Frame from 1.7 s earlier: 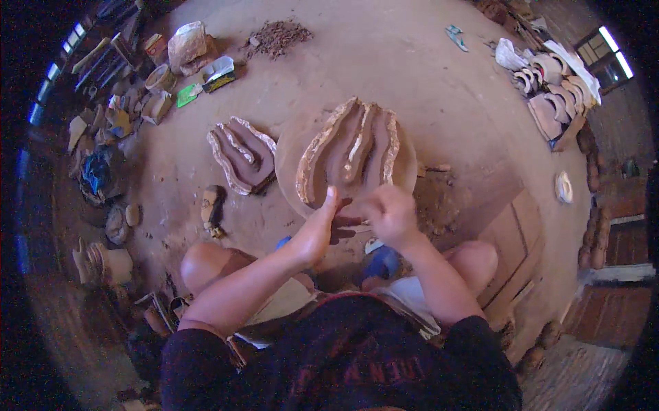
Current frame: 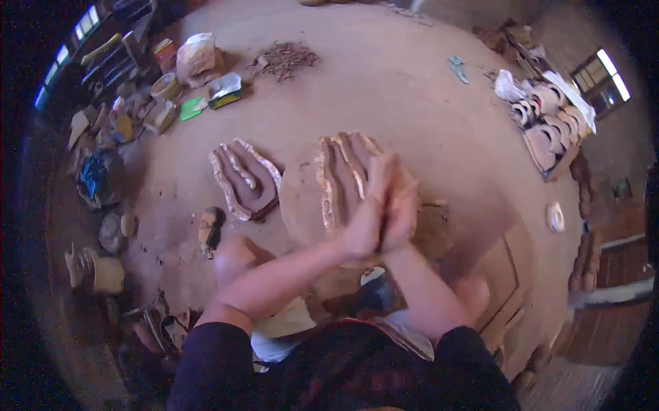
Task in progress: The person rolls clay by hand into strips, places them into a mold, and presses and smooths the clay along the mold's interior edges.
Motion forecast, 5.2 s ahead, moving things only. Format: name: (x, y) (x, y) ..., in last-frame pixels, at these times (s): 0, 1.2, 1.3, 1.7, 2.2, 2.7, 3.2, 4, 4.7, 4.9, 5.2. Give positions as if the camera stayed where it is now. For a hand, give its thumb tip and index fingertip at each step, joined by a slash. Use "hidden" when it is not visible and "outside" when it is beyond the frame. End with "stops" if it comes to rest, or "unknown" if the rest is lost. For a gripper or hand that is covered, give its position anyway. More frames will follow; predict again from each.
large clay-lined plaster mold: (352, 180) (353, 193) (359, 194) (350, 193) stops
round turntable: (345, 197) (338, 208) (348, 209) (339, 209) (331, 208) stops
small clay strip: (385, 211) (318, 152) (317, 153) (302, 160) (300, 160) (304, 160) hidden hidden hidden hidden hidden
left hand: (386, 205)/(388, 163) (313, 143)/(308, 145) (312, 139)/(310, 145) (305, 158)/(306, 158) (293, 158)/(296, 158) (302, 152)/(303, 156) stops
right hand: (413, 184)/(392, 156) (351, 145)/(351, 143) (353, 147)/(354, 146) (314, 152)/(315, 145) (298, 158)/(299, 155) (307, 159)/(310, 158) (313, 164)/(318, 164) (330, 173)/(334, 168) (347, 176)/(350, 174) (353, 176)/(356, 174) (358, 183)/(362, 180)

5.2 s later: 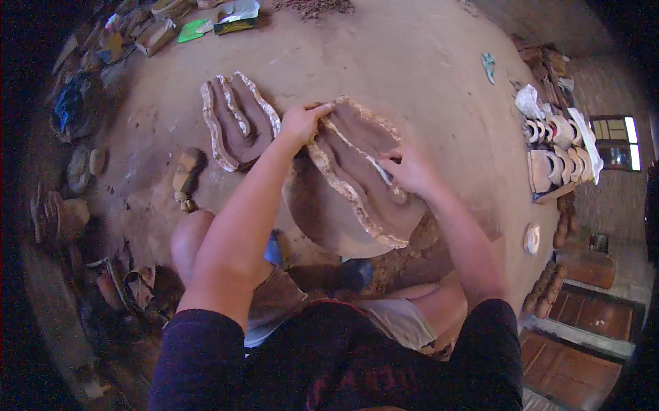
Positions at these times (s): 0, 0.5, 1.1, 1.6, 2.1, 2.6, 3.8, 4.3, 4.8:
round turntable: (349, 191) (349, 191) (354, 189) (354, 187) (365, 190) (358, 186) (345, 192) (351, 193) (358, 191)
left hand: (330, 107)/(325, 109) (329, 105)/(327, 108) (324, 108)/(323, 111) (313, 111)/(311, 116) (301, 132)/(299, 137) (295, 146)/(291, 154) (282, 134)/(287, 139) (301, 133)/(296, 125) (319, 117)/(312, 115)
right hand: (382, 164)/(385, 161) (388, 170)/(389, 172) (396, 184)/(397, 179) (397, 186)/(398, 185) (407, 183)/(405, 163) (383, 188)/(380, 162) (290, 171)/(289, 161) (314, 135)/(316, 126) (324, 132)/(326, 128)

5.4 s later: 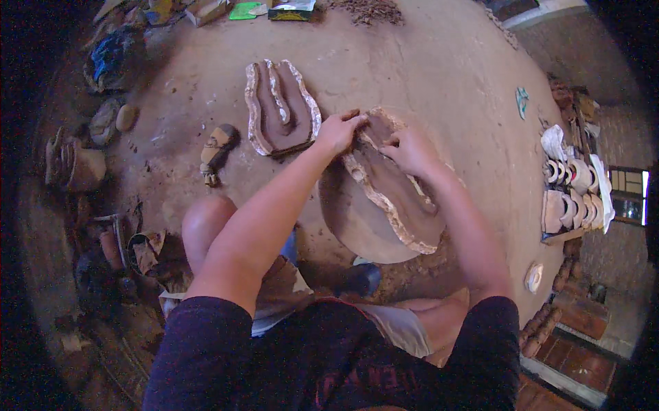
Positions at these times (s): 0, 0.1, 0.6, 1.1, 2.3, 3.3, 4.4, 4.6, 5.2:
left hand: (363, 118)/(356, 114) (364, 117)/(359, 115) (365, 116)/(359, 114) (364, 114)/(360, 112) (366, 113)/(364, 112) (350, 118)/(346, 113) (336, 121)/(337, 123) (337, 121)/(343, 126) (352, 119)/(344, 114)
right hand: (385, 152)/(390, 148) (384, 149)/(388, 147) (399, 163)/(401, 158) (409, 170)/(412, 170) (428, 196)/(426, 190) (427, 206)/(430, 195) (374, 168)/(377, 160) (359, 154)/(361, 150) (377, 151)/(382, 146)

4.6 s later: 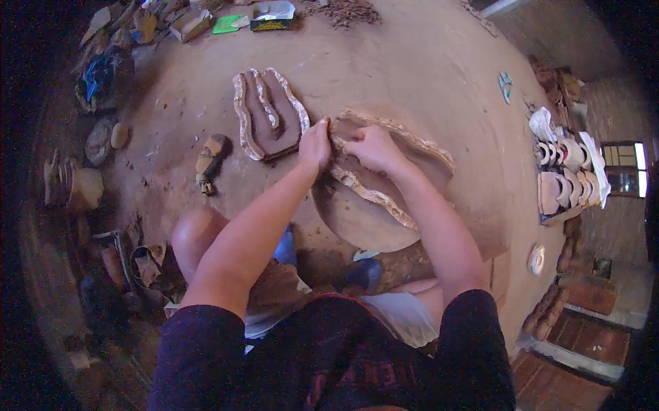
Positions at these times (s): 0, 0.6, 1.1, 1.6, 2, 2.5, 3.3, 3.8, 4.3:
large clay-lined plaster mold: (391, 170) (391, 170) (397, 169) (398, 170) (390, 167) (366, 158) (394, 193) (432, 221) (432, 221)
round turntable: (379, 183) (376, 184) (382, 186) (380, 185) (379, 183) (360, 174) (387, 193) (406, 213) (406, 213)
thick hand-rolled clay piece: hidden hidden hidden hidden hidden (440, 315) (449, 316) (452, 253) (450, 284)
left hand: (324, 119)/(330, 124) (338, 116)/(330, 112) (349, 116)/(341, 114) (345, 115)/(341, 114) (327, 117)/(321, 117) (316, 115)/(315, 105) (363, 140)/(352, 140) (469, 234)/(472, 250) (471, 267)/(470, 241)
right hand: (348, 148)/(350, 145) (365, 143)/(369, 139) (406, 166)/(410, 163) (423, 184)/(424, 180) (454, 201)/(453, 200) (451, 301)/(453, 306) (447, 313)/(456, 314) (463, 295)/(483, 275) (476, 294)/(481, 269)

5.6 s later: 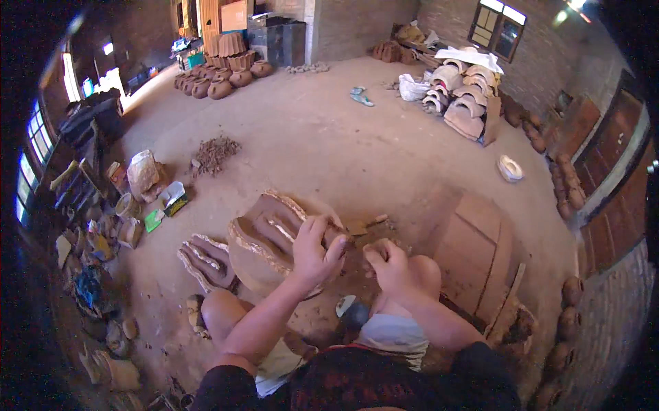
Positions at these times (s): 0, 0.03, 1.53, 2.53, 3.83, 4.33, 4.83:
large clay-lined plaster mold: (276, 228) (276, 228) (276, 228) (276, 228) (276, 228) (276, 228) (284, 239)
thick hand-rolled clay piece: (334, 238) (334, 238) (380, 272) (348, 250) (308, 245) (274, 249) (239, 253)
left hand: (348, 244)/(333, 220) (347, 240)/(331, 214) (363, 238)/(358, 216) (320, 238)/(318, 211) (293, 240)/(284, 216) (265, 239)/(275, 247) (239, 245)/(242, 247)
right hand: (365, 252)/(364, 250) (372, 242)/(363, 244) (401, 244)/(371, 219) (368, 237)/(337, 218) (323, 225)/(303, 217) (281, 250)/(280, 247) (271, 210)/(272, 208)

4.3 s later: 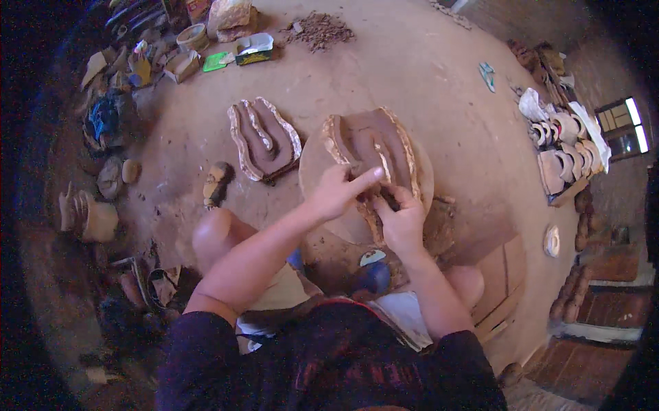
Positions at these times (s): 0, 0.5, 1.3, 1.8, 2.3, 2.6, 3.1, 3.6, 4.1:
large clay-lined plaster mold: (375, 159) (376, 174) (381, 179) (384, 178) (383, 177) (379, 178) (380, 178) (376, 175) (373, 176)
thick hand-rolled clay piece: (371, 187) (315, 157) (335, 152) stops
left hand: (374, 174)/(370, 184) (322, 150)/(322, 151) (348, 153)/(336, 137) (349, 155)/(336, 140) stops
right hand: (379, 194)/(377, 188) (387, 139)/(386, 135) (382, 142)/(383, 137) (386, 143)/(389, 146) (388, 148)/(393, 155) (388, 150)/(392, 158) (393, 163)/(398, 169) (391, 176)/(399, 179) (393, 187)/(398, 186)

